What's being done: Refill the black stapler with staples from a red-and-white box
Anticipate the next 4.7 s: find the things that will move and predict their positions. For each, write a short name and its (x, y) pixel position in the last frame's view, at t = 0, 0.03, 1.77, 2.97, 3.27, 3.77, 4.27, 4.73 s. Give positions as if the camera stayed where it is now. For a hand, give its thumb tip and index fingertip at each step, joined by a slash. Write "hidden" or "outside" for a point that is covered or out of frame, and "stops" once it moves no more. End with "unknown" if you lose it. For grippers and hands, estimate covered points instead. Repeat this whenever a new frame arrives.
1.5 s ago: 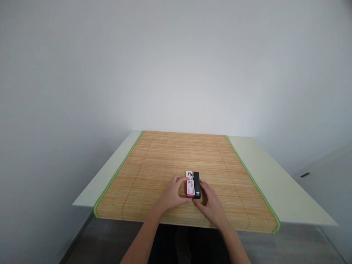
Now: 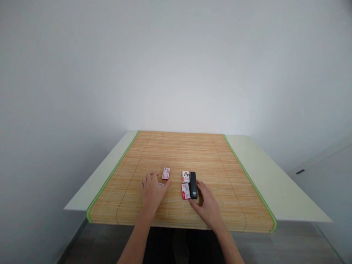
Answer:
black stapler: (193, 185) (193, 185) (193, 185) (187, 176) (185, 174) (195, 176) stops
left hand: (169, 180)/(160, 175) (170, 179)/(162, 173) (158, 174)/(159, 168) (181, 181)/(181, 176) (180, 180)/(179, 175) (180, 181)/(180, 175) (183, 186)/(178, 179) (184, 199)/(186, 191)
right hand: (193, 200)/(196, 184) (193, 200)/(196, 184) (192, 197)/(195, 183) (189, 180)/(184, 174) (184, 175)/(183, 172) (211, 175)/(210, 172) (223, 178)/(224, 171) (194, 197)/(191, 186)

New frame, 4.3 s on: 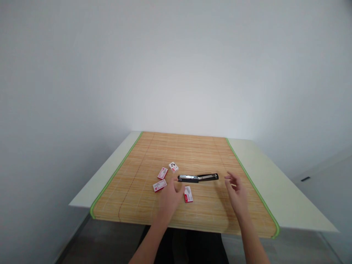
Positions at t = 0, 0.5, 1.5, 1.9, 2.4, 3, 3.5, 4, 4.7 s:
left hand: (185, 187)/(180, 180) (186, 200)/(188, 192) (182, 202)/(183, 193) (178, 200)/(178, 189) (177, 185)/(180, 178) (177, 187)/(180, 178) (177, 187)/(180, 178) (181, 201)/(181, 193) (179, 201)/(179, 191)
right hand: (225, 180)/(226, 173) (196, 198)/(193, 187) (196, 201)/(194, 193) (200, 201)/(198, 190) (191, 179)/(187, 177) (185, 173)/(185, 177) (188, 173)/(188, 175) (188, 195)/(187, 196) (195, 199)/(194, 188)

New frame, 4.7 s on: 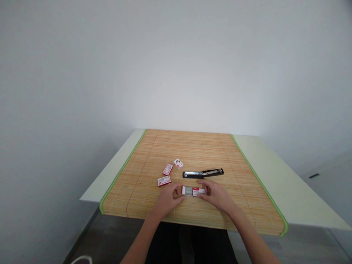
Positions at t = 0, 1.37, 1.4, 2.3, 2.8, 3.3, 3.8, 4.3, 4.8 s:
black stapler: (203, 174) (203, 174) (203, 174) (192, 176) (198, 176) stops
red-and-white staple box: (195, 191) (193, 193) (193, 193) (193, 193) (193, 193) (193, 193) (193, 193) (193, 193) (178, 185)
small white box with black and red print: (178, 164) (178, 164) (178, 164) (178, 164) (178, 164) (177, 163) (149, 155) (157, 159) (157, 159)
left hand: (184, 197)/(184, 187) (186, 188)/(184, 178) (185, 186)/(183, 176) (188, 182)/(186, 174) (186, 178)/(183, 170) (180, 176)/(184, 165) (152, 163)/(154, 155) (160, 167)/(163, 158) (198, 202)/(204, 199)
right hand: (200, 195)/(199, 185) (220, 182)/(221, 177) (223, 181)/(224, 176) (191, 178)/(191, 175) (203, 179)/(201, 173) stops

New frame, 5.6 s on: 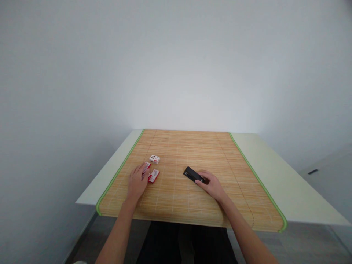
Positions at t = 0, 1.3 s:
black stapler: (195, 176) (159, 168)
left hand: (149, 171)/(150, 164) (166, 181)/(168, 171)
right hand: (198, 181)/(196, 175) (187, 180)/(187, 168)

